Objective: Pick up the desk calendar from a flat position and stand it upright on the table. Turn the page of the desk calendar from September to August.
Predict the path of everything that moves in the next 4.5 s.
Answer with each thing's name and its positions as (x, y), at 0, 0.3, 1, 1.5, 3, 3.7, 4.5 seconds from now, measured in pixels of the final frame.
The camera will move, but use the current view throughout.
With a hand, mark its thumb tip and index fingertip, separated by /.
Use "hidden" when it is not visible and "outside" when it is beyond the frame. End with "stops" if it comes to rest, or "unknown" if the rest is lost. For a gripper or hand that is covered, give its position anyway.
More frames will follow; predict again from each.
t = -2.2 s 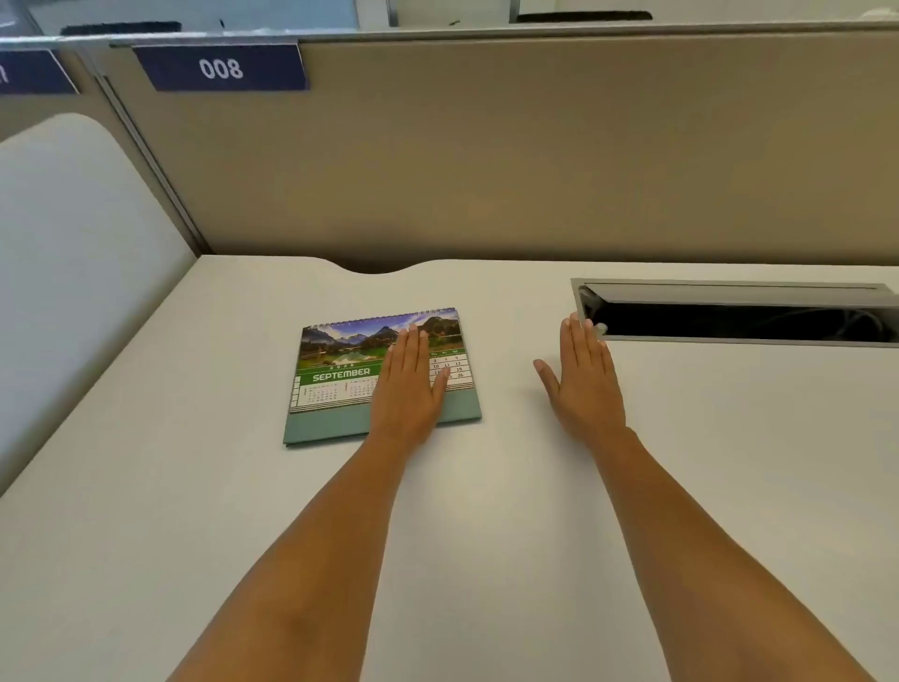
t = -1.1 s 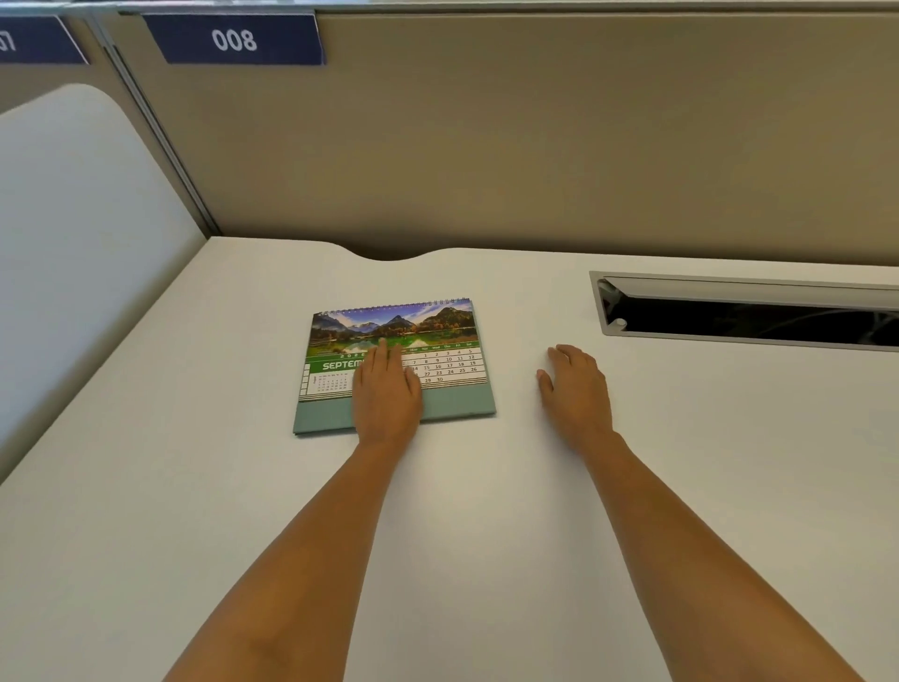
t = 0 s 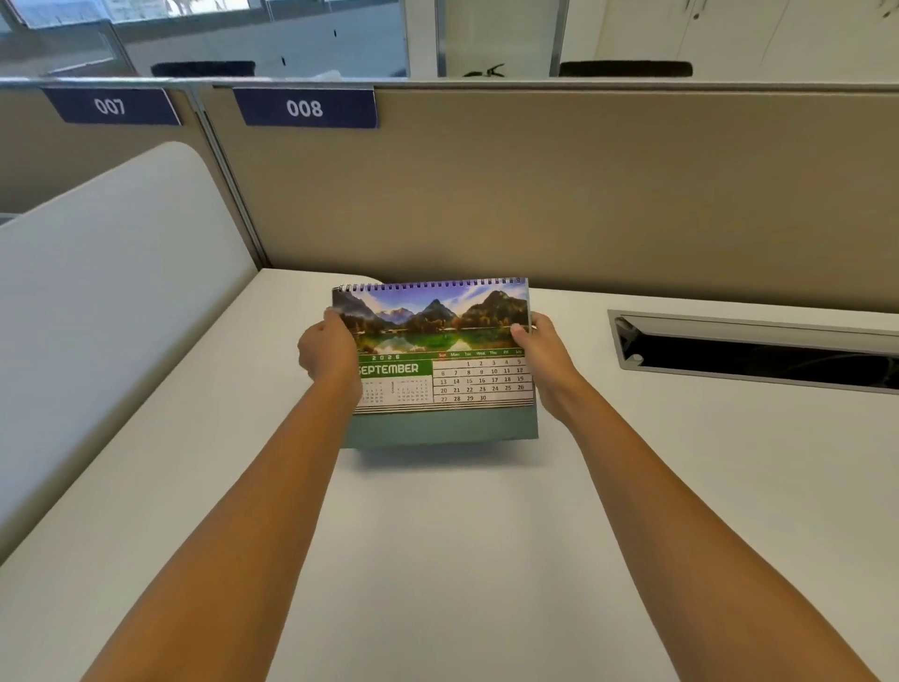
left hand: (328, 312)/(344, 327) (320, 290)/(333, 301) (318, 300)/(317, 307) (325, 291)/(323, 303) (296, 297)/(328, 308) (322, 296)/(334, 309) (332, 309)/(335, 316)
right hand: (519, 324)/(514, 318) (539, 279)/(521, 295) (557, 278)/(531, 310) (538, 254)/(548, 303) (551, 255)/(533, 246) (540, 325)/(534, 307) (576, 308)/(553, 301)

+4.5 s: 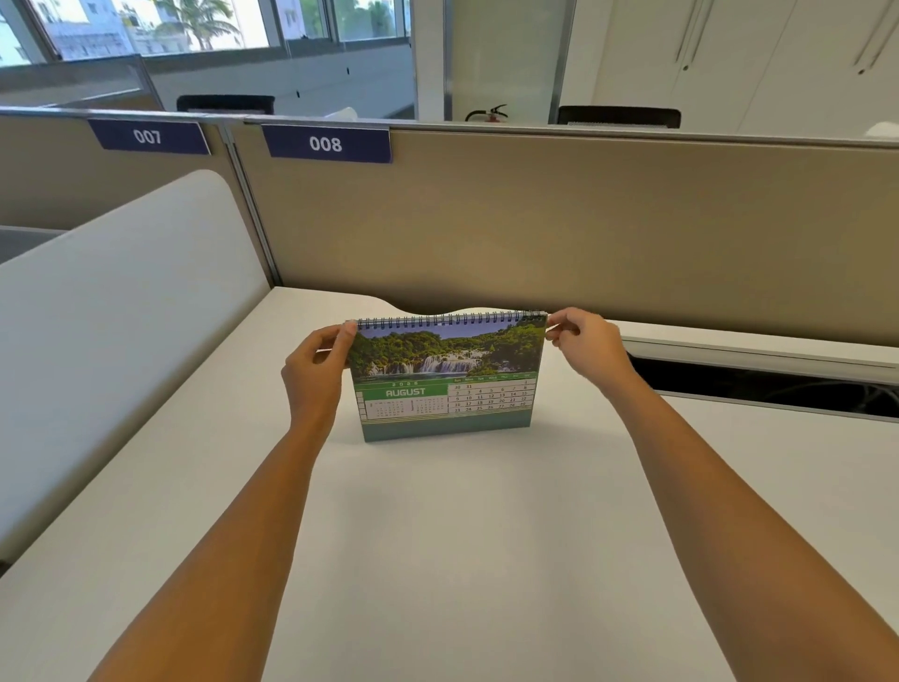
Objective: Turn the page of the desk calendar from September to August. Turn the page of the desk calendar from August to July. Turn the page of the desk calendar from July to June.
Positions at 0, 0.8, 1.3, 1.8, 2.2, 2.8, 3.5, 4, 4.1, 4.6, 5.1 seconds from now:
left hand: (348, 324)/(349, 331) (348, 310)/(354, 333) (348, 311)/(353, 335) (344, 309)/(343, 322) (319, 310)/(347, 329) (352, 320)/(350, 328) (345, 313)/(350, 331) (344, 314)/(345, 328) (344, 314)/(345, 328) (345, 313)/(342, 325) (322, 322)/(343, 333)
right hand: (568, 330)/(547, 324) (515, 292)/(535, 311) (509, 301)/(532, 304) (533, 279)/(537, 270) (547, 306)/(540, 305) (529, 343)/(543, 307) (529, 274)/(543, 308) (513, 307)/(526, 306) (514, 309)/(518, 299) (519, 279)/(531, 281) (540, 292)/(526, 285)

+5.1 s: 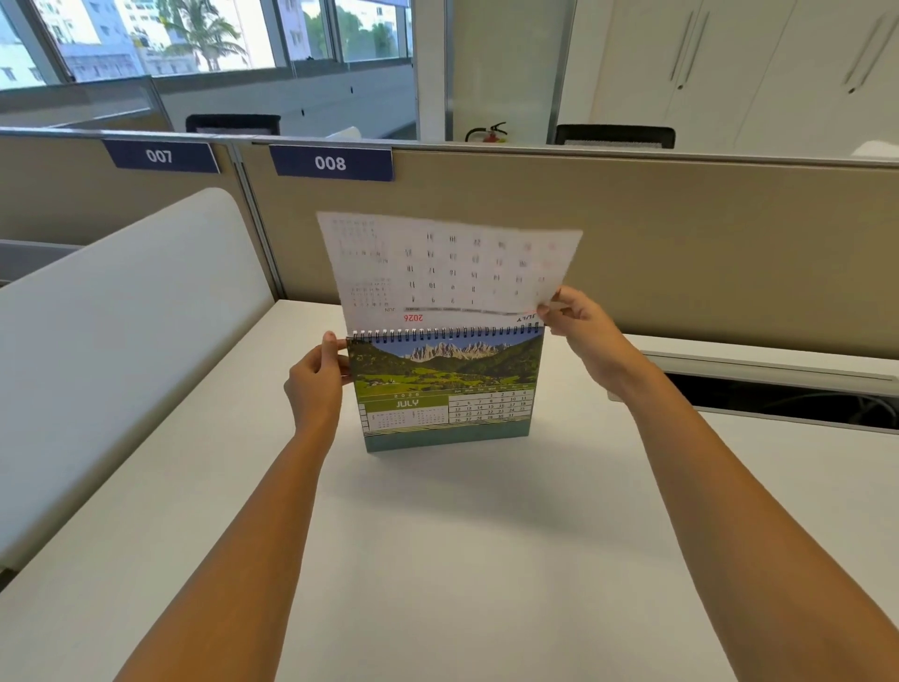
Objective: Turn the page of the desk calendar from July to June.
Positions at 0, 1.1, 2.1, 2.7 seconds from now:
left hand: (327, 334)/(347, 345) (346, 335)/(356, 349) (346, 345)/(343, 339) (348, 355)/(343, 343)
right hand: (537, 305)/(523, 298) (530, 342)/(537, 343) (545, 339)/(549, 337) (548, 348)/(546, 334)

